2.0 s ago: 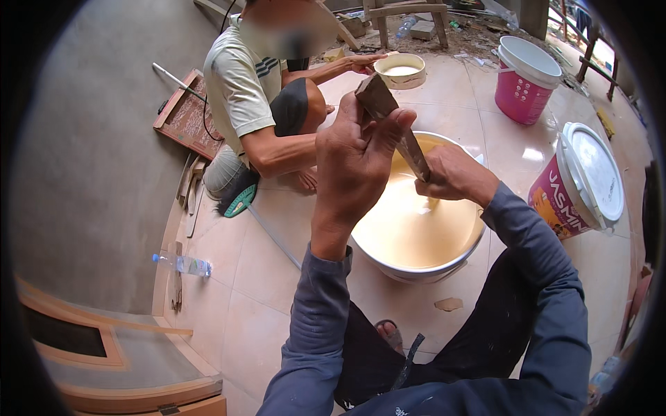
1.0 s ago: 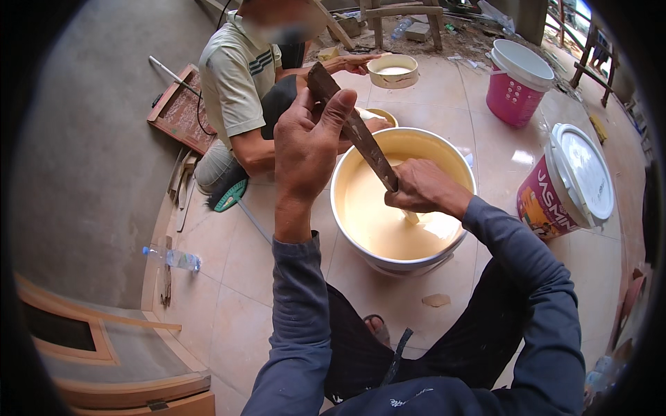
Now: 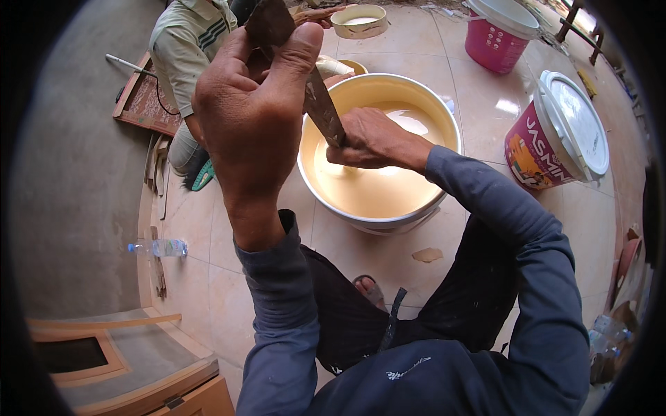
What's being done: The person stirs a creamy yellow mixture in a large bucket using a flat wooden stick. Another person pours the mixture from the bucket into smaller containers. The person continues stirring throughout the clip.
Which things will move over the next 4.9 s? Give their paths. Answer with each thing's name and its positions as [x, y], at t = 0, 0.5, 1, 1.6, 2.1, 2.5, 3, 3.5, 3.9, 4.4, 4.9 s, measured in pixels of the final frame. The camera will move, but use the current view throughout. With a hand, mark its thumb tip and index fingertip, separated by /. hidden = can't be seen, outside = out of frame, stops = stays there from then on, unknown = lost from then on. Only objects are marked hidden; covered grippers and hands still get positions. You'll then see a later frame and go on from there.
flat wooden stirring stick: [317, 102] [376, 92] [347, 110] [349, 104] [278, 134] [260, 123] [310, 102] [326, 126] [321, 114] [330, 93] [307, 107]
open pink bucket with white rim: [499, 33] [499, 33] [499, 33] [499, 33] [499, 33] [499, 33] [499, 33] [495, 25] [490, 23] [482, 28] [469, 48]
left hand: [311, 29]/[300, 29] [393, 12]/[372, 12] [358, 8]/[342, 15] [321, 23]/[318, 28] [256, 28]/[258, 51] [222, 44]/[228, 61] [253, 29]/[251, 60] [226, 69]/[226, 103] [229, 50]/[223, 78] [251, 55]/[243, 85] [250, 63]/[243, 87]
right hand: [338, 149]/[351, 139] [371, 123]/[380, 118] [356, 166]/[367, 157] [370, 152]/[384, 143] [384, 105]/[391, 93] [449, 46]/[458, 47] [478, 56]/[484, 64] [507, 13]/[506, 27] [504, 12]/[507, 21] [499, 24]/[503, 32] [500, 51]/[496, 56]

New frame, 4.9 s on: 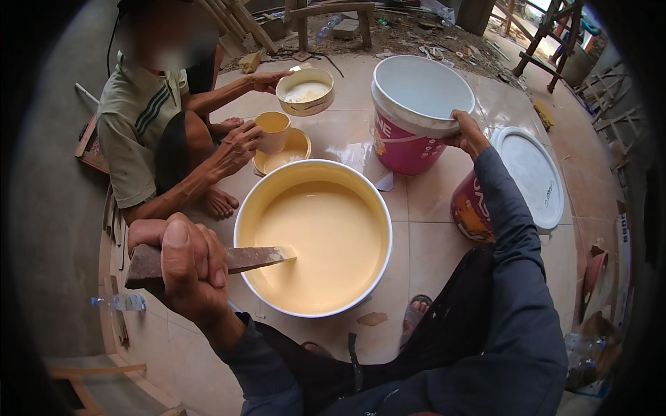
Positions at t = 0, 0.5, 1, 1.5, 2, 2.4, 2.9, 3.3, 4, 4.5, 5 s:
flat wooden stirring stick: [229, 261] [236, 265] [248, 252] [248, 256] [239, 274] [242, 274] [247, 257] [249, 246] [249, 244] [247, 268] [246, 269]
left hand: [173, 223]/[173, 237] [177, 231]/[178, 247] [175, 238]/[179, 252] [172, 237]/[181, 253] [172, 247]/[179, 265] [173, 243]/[180, 266] [181, 225]/[183, 239] [185, 202]/[189, 229] [193, 197]/[191, 220] [184, 225]/[184, 248] [188, 225]/[185, 249]
right hand: [452, 112]/[448, 115] [465, 115]/[464, 107] [462, 112]/[456, 99] [460, 110]/[455, 95] [461, 111]/[459, 99] [469, 112]/[466, 104] stops

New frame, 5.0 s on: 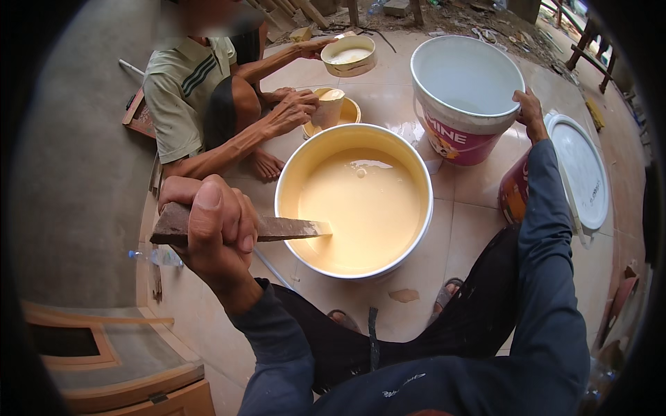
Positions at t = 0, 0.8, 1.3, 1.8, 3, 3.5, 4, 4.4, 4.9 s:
flat wooden stirring stick: [260, 229] [279, 211] [280, 211] hidden [287, 210] [290, 204] stops

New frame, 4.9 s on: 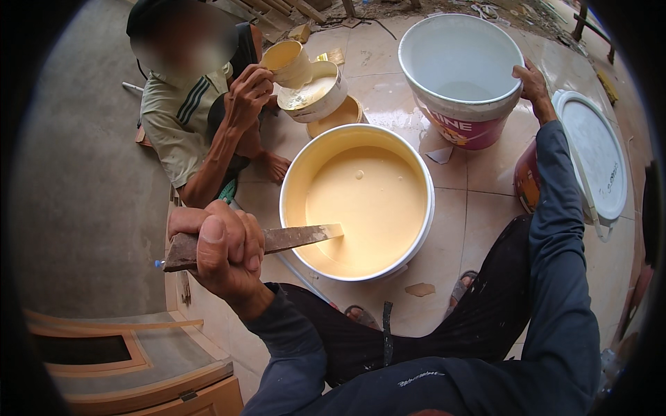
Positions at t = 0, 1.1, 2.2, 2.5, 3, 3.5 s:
flat wooden stirring stick: [267, 240] [269, 238] [277, 245] [291, 237] [313, 232] [290, 252]
left hand: [213, 223]/[210, 233] [214, 219]/[215, 232] [219, 225]/[221, 235] [225, 212]/[232, 232] [242, 211]/[247, 227] [227, 236]/[230, 246]

